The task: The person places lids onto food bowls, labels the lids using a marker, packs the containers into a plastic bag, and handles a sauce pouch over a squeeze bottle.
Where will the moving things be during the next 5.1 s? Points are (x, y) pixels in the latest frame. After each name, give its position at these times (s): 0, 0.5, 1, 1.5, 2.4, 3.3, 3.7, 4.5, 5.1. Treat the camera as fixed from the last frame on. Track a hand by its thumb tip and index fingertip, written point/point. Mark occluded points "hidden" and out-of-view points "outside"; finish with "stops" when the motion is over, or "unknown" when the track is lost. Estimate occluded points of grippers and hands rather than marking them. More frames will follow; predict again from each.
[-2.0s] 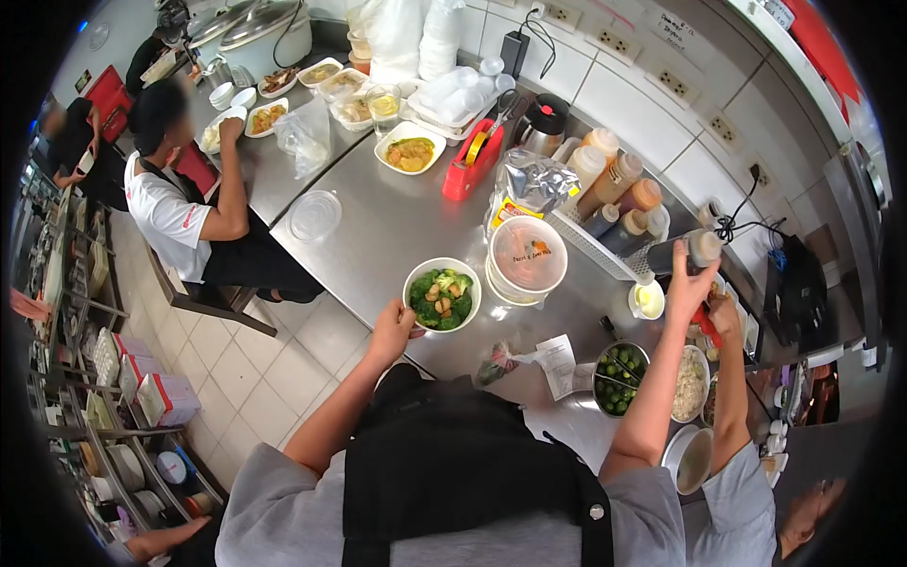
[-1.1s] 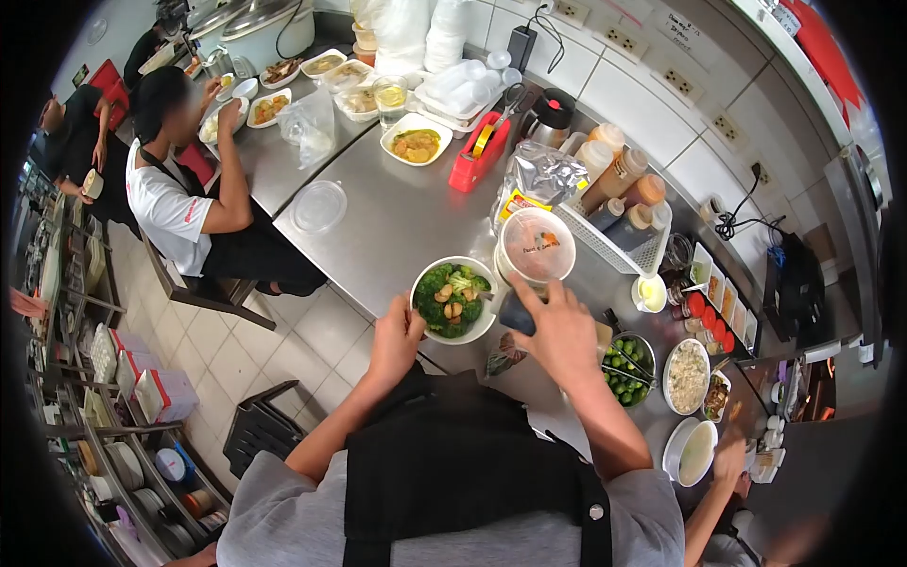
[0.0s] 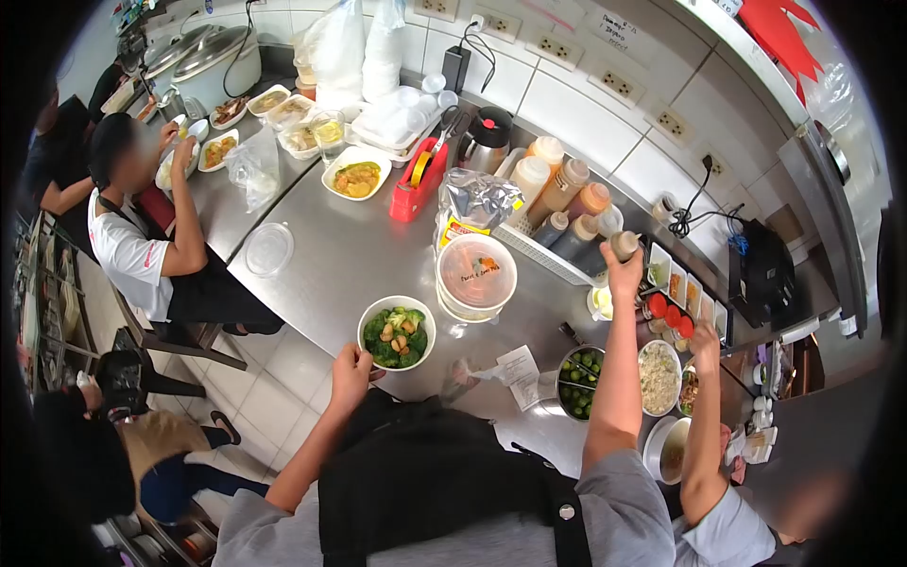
clear round plastic lid: (268, 249) (268, 249) (268, 249) (274, 251) (352, 302) (401, 326) (406, 324) (403, 321) (401, 330)
dark sauce squeeze bottle: (618, 252) (595, 254) stops
brown sauce squeeze bottle: hidden hidden hidden (663, 207) (466, 350) hidden hidden hidden hidden
left hand: (368, 352)/(368, 358) (374, 347)/(373, 355) (301, 318)/(296, 315) (288, 275)/(280, 265) (352, 331)/(349, 328) (414, 360)/(410, 341) (417, 352)/(393, 294) (413, 349)/(396, 294) (421, 358)/(403, 305)
right hand: (602, 244)/(626, 239) (632, 227)/(639, 220) (591, 200)/(592, 202) (672, 196)/(689, 189) (461, 371)/(463, 332) (604, 204)/(614, 200) (559, 243)/(547, 232) (406, 330)/(411, 294) (631, 190)/(626, 189)

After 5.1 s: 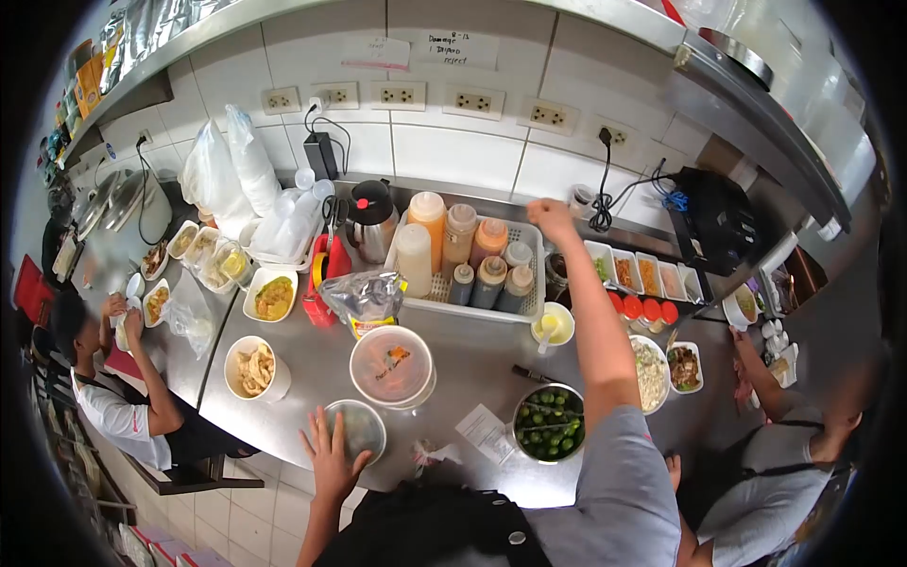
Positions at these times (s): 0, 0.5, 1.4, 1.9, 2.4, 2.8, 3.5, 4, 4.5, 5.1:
stack of lidded white food bowls: (393, 369) (393, 369) (393, 369) (393, 369) (393, 369) (393, 369) (393, 369) (393, 369) (441, 362) (471, 360)
steel pot of green limes: (548, 422) (548, 422) (548, 422) (548, 422) (548, 422) (548, 422) (555, 417) (584, 431) (581, 435) (562, 449)
left hand: (373, 456)/(339, 416) (353, 469)/(324, 438) (364, 464)/(339, 440) (270, 429)/(250, 418) (232, 367)/(232, 369) (214, 376)/(227, 389) (320, 425)/(322, 414) (341, 397)/(338, 379) (432, 364)/(430, 354) (323, 419)/(317, 401)
right hand: (531, 206)/(528, 206) (498, 248)/(493, 249) (502, 248)/(495, 245) (526, 229)/(509, 220) (518, 335)/(507, 322) (469, 417)/(475, 423) (578, 438)/(574, 443) (608, 450)/(599, 451) (618, 441)/(633, 431) (315, 381)/(313, 365)

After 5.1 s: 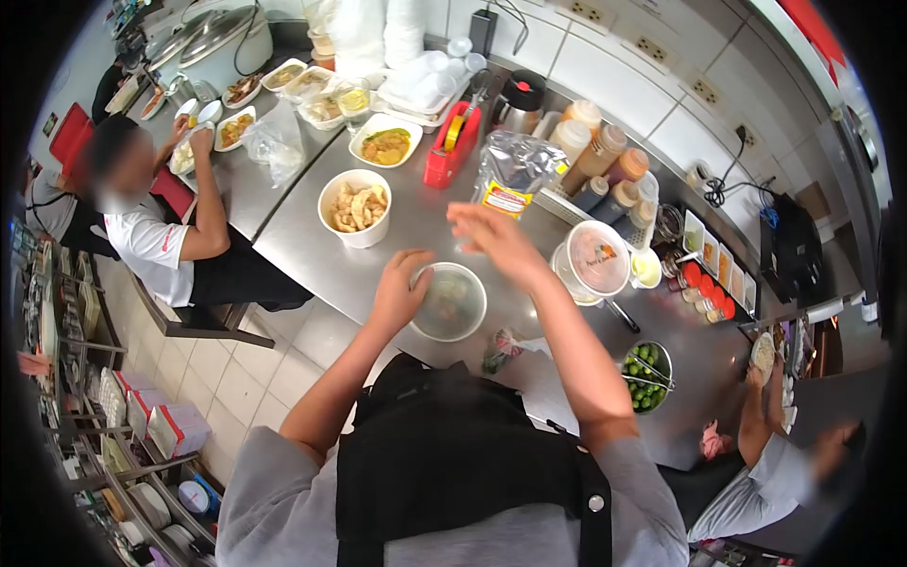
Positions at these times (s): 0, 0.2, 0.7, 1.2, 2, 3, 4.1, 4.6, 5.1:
white paper bowl of broccoli: (448, 302) (448, 302) (448, 302) (448, 302) (448, 302) (467, 323) (396, 308) (409, 305) (411, 309)
clear round plastic lid: (448, 302) (448, 302) (448, 302) (448, 302) (448, 302) (467, 322) (396, 306) (409, 304) (411, 308)
red tape dispenser: (452, 143) (451, 143) (444, 170) (443, 186) stops
left hand: (429, 272)/(428, 252) (412, 295)/(415, 272) (402, 274)/(401, 260) (414, 238)/(422, 236) (430, 216)/(418, 205) (455, 288)/(456, 296) (372, 295)/(392, 285) (403, 307)/(394, 295) (431, 209)/(430, 225)
right hand: (461, 222)/(454, 208) (428, 169)/(436, 161) (434, 203)/(442, 187) (406, 274)/(415, 282) (484, 396)/(486, 414) (478, 360)/(479, 376) (441, 301)/(445, 288) (441, 189)/(440, 202) (381, 425)/(400, 419)

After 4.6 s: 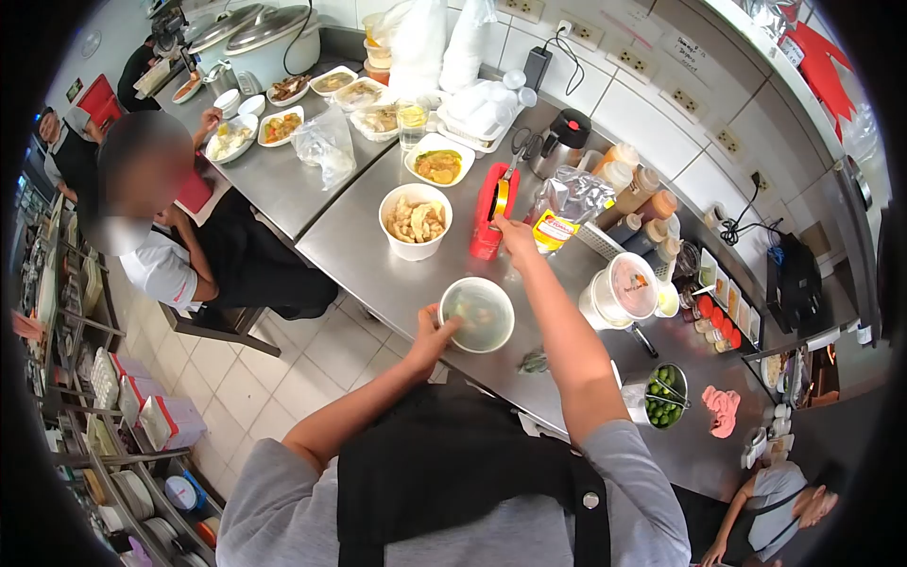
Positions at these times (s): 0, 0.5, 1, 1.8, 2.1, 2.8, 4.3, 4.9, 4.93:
white paper bowl of broccoli: (476, 316) (481, 319) (481, 319) (485, 323) (485, 323) (496, 326) (509, 323) (518, 307) (518, 307)
clear round plastic lid: (476, 315) (481, 318) (481, 318) (485, 321) (485, 322) (481, 317) (509, 320) (518, 305) (518, 305)
black marker pen: (645, 342) (645, 342) (645, 342) (645, 342) (645, 342) (645, 342) hidden (589, 351) (598, 348)
left hand: (459, 319)/(445, 308) (490, 229)/(484, 245) (483, 246)/(473, 242) (462, 289)/(455, 255) (466, 287)/(466, 298) (467, 293)/(494, 305) (518, 354)/(532, 312) (558, 353)/(558, 334) (558, 357)/(556, 341)
right hand: (497, 213)/(493, 224) (455, 426)/(472, 421) (541, 399)/(539, 415) (502, 356)/(509, 363) (502, 355)/(508, 363) (512, 347)/(501, 342) (644, 325)/(651, 325) (591, 352)/(597, 333) (600, 349)/(603, 328)

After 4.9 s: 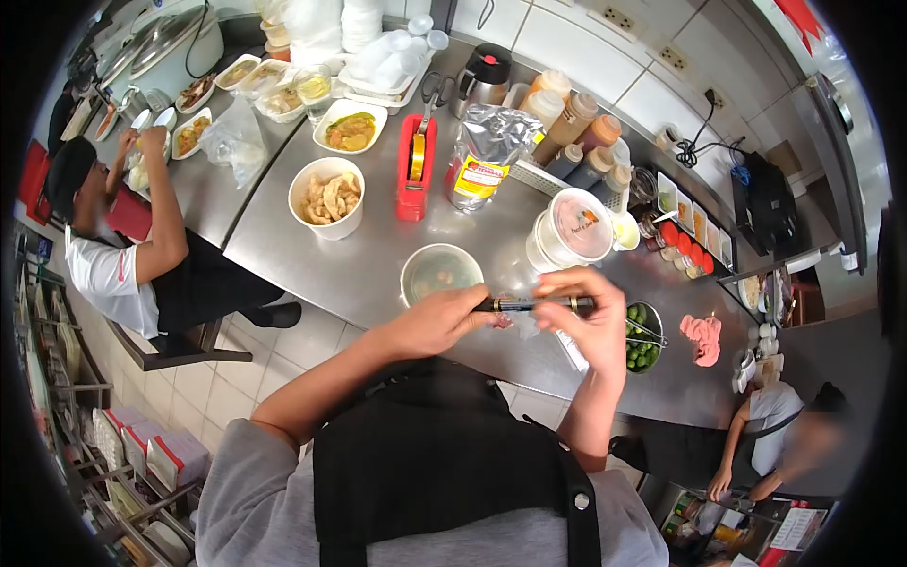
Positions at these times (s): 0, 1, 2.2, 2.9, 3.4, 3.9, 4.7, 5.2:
white paper bowl of broccoli: (441, 276) (442, 291) (440, 290) (440, 292) (441, 291) (441, 291) (440, 291) (423, 292)
clear round plastic lid: (441, 275) (442, 290) (440, 288) (440, 290) (441, 289) (441, 290) (440, 290) (422, 290)
black marker pen: (546, 305) (485, 284) (477, 290) (481, 288) (477, 288) (482, 286) (484, 284) (470, 271)
black marker cap: (485, 305) (402, 300) (403, 298) (403, 300) (403, 299) (402, 299) (403, 300) (386, 306)
left hand: (495, 326)/(493, 306) (421, 298)/(410, 308) (421, 300)/(407, 310) (420, 300)/(407, 309) (420, 300)/(408, 309) (420, 299)/(406, 309) (420, 300)/(407, 310) (403, 305)/(390, 313)
right hand: (540, 314)/(540, 288) (443, 269)/(459, 287) (442, 277)/(456, 289) (446, 275)/(461, 287) (444, 276)/(459, 287) (447, 274)/(461, 286) (452, 272)/(467, 286) (433, 263)/(450, 278)

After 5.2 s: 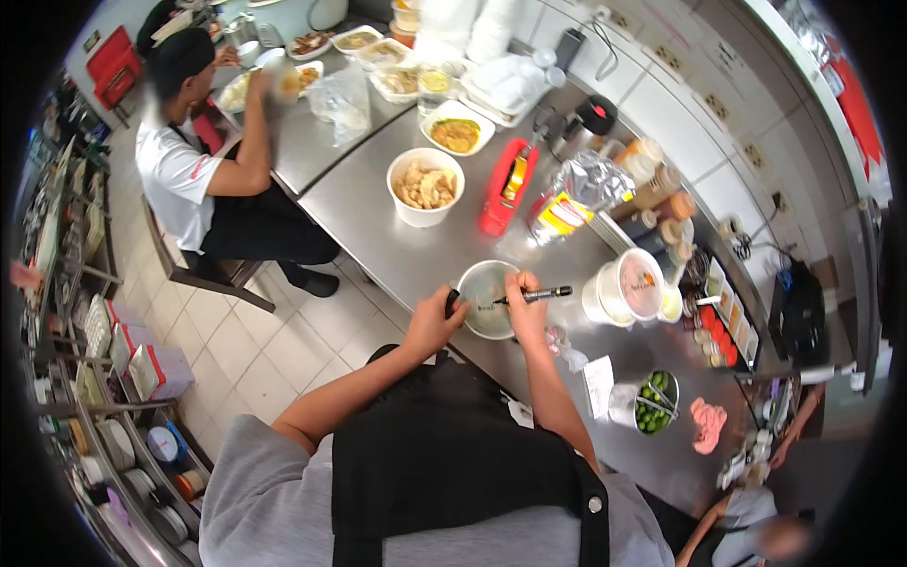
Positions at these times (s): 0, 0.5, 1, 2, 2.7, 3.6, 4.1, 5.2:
right hand: (508, 277)/(518, 295) (491, 276)/(501, 293) (512, 271)/(509, 288) (508, 277)/(520, 296) (519, 274)/(530, 295) (514, 277)/(526, 296) (517, 276)/(528, 295) (533, 275)/(539, 296)

